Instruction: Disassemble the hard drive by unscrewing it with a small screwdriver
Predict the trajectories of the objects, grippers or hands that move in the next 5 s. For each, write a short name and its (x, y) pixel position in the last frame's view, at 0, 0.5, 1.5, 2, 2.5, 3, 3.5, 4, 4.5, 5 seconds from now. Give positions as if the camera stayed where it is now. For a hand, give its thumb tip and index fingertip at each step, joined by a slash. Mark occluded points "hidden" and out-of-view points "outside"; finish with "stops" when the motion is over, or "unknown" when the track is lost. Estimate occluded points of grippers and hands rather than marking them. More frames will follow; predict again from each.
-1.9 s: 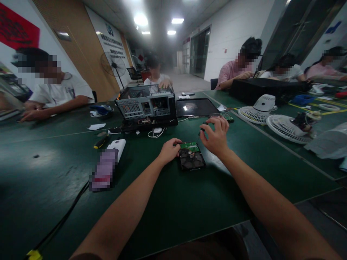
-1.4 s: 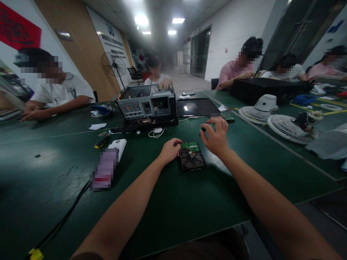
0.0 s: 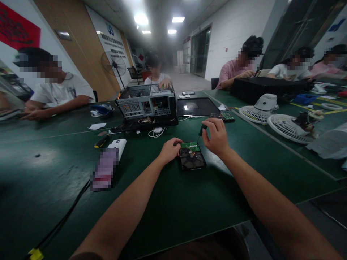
small screwdriver with dark green handle: (203, 129) (204, 130) (202, 130) (208, 127) (228, 131) (229, 135) (229, 139) hidden hidden hidden
right hand: (205, 131)/(202, 123) (203, 130)/(202, 122) (201, 132)/(200, 121) (204, 127)/(208, 118) (225, 130)/(225, 129) (215, 131)/(215, 128) (218, 132)/(219, 132) (220, 135)/(221, 135) (211, 137)/(212, 137) (196, 149)/(196, 149)

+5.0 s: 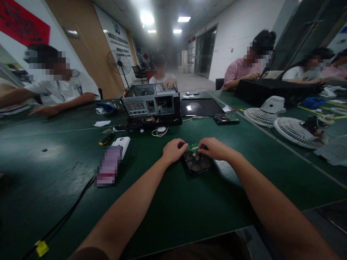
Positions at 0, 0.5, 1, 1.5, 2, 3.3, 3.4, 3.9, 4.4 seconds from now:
small screwdriver with dark green handle: hidden hidden hidden hidden (218, 141) (205, 134) (205, 134) (202, 136) (201, 136)
right hand: (199, 150)/(199, 150) (198, 152)/(200, 151) (201, 150)/(204, 149) (213, 171)/(211, 160) (210, 146)/(209, 143) (203, 129)/(202, 133) (202, 129)/(202, 133) (204, 127)/(199, 127) (205, 127)/(199, 127)

